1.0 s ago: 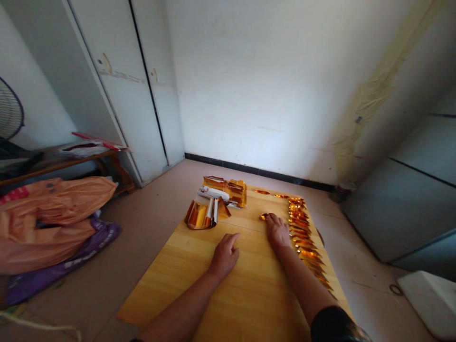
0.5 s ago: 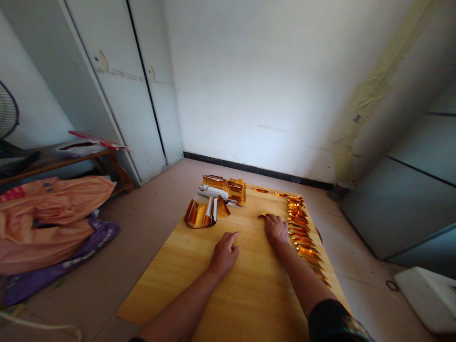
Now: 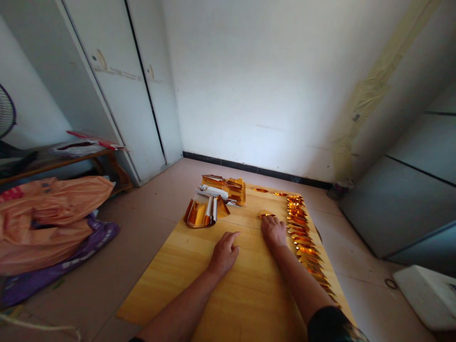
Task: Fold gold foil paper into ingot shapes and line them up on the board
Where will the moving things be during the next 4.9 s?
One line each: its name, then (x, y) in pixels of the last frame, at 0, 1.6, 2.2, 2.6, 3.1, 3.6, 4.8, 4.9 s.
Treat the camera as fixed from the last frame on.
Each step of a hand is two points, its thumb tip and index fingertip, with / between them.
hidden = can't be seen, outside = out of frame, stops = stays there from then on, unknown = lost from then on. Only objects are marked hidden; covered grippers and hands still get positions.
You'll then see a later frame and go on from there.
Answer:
folded gold foil ingot: (266, 216) (277, 196) stops
white-backed gold foil sheet: hidden hidden hidden hidden (199, 210) hidden (236, 219) (239, 223)
left hand: (234, 248)/(240, 234) (234, 251)/(241, 237) (235, 251)/(241, 237) (235, 247)/(242, 239) (206, 216)/(203, 214) unknown
right hand: (263, 222)/(263, 220) (271, 202)/(277, 201) (270, 202)/(278, 201) (248, 210)/(250, 207) (224, 241)/(220, 242) (225, 256)/(223, 260) (257, 229)/(256, 221) (252, 232)/(251, 221)

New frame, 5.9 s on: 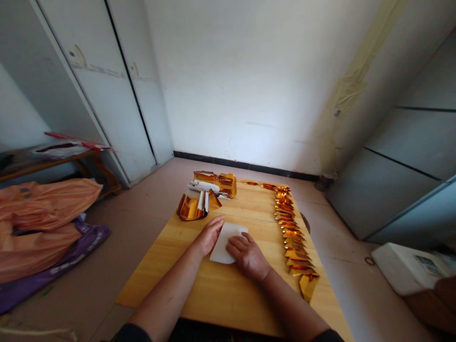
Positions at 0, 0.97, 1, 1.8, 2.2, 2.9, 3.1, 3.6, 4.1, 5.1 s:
white-backed gold foil sheet: (228, 243) (236, 251) (236, 251) (239, 246) stops
left hand: (224, 221)/(228, 218) (234, 253)/(237, 247) (234, 258)/(237, 248) (229, 268)/(240, 250) stops
right hand: (233, 254)/(225, 250) (238, 267)/(233, 265) (238, 266)/(233, 264) (256, 209)/(259, 202) (258, 207)/(264, 201) (254, 211)/(260, 203) (253, 218)/(259, 209) (257, 218)/(264, 210) (260, 218)/(268, 210) (263, 219)/(271, 211)

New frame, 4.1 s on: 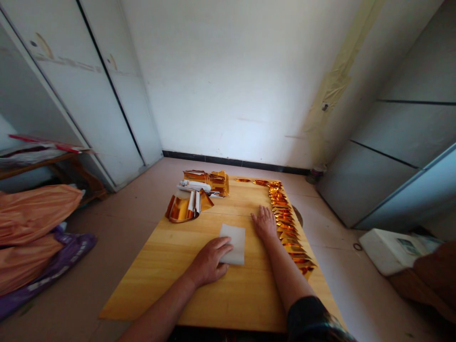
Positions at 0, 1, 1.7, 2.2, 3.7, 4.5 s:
left hand: (221, 267)/(233, 249) (221, 267)/(233, 248) (223, 260)/(229, 246) (225, 263)/(230, 252) (223, 264)/(232, 250) (225, 240)/(229, 236)
right hand: (253, 214)/(261, 206) (256, 215)/(264, 206) (243, 232)/(239, 222) (289, 254)/(278, 252) (321, 282)/(308, 269) (244, 238)/(241, 241)

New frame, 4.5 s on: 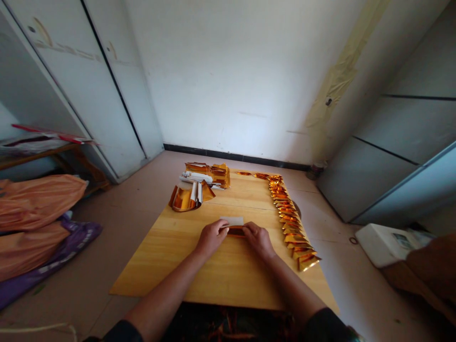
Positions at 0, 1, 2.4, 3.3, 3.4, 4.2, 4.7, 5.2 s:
left hand: (226, 229)/(230, 226) (222, 221)/(222, 209) (223, 220)/(225, 223) (224, 230)/(228, 220) (224, 230)/(228, 220) (222, 231)/(226, 219) (223, 231)/(226, 219) (218, 230)/(226, 219)
right hand: (245, 228)/(241, 231) (242, 219)/(242, 220) (238, 222)/(239, 218) (231, 227)/(237, 212) (232, 227)/(237, 212) (244, 224)/(245, 211) (236, 229)/(240, 210) (240, 229)/(233, 223)

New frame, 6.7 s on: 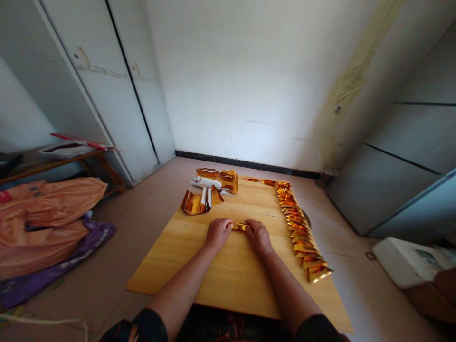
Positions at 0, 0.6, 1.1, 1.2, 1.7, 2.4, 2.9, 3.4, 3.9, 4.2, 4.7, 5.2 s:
left hand: (230, 224)/(233, 223) (230, 223)/(230, 223) (230, 223)/(230, 224) (230, 223)/(230, 226) (231, 229)/(229, 226) (223, 229)/(229, 227) (222, 228)/(230, 222) (227, 232)/(230, 234) (228, 228)/(229, 230) (230, 231)/(233, 224) (229, 225)/(230, 227) (229, 222)/(228, 225)
right hand: (247, 227)/(243, 223) (247, 224)/(246, 221) (243, 226)/(242, 227) (244, 226)/(241, 228) (238, 229)/(242, 227) (250, 227)/(244, 225) (250, 229)/(245, 226) (251, 230)/(247, 230) (248, 230)/(245, 231) (247, 229)/(245, 230) (249, 225)/(247, 227) (249, 223)/(250, 227)

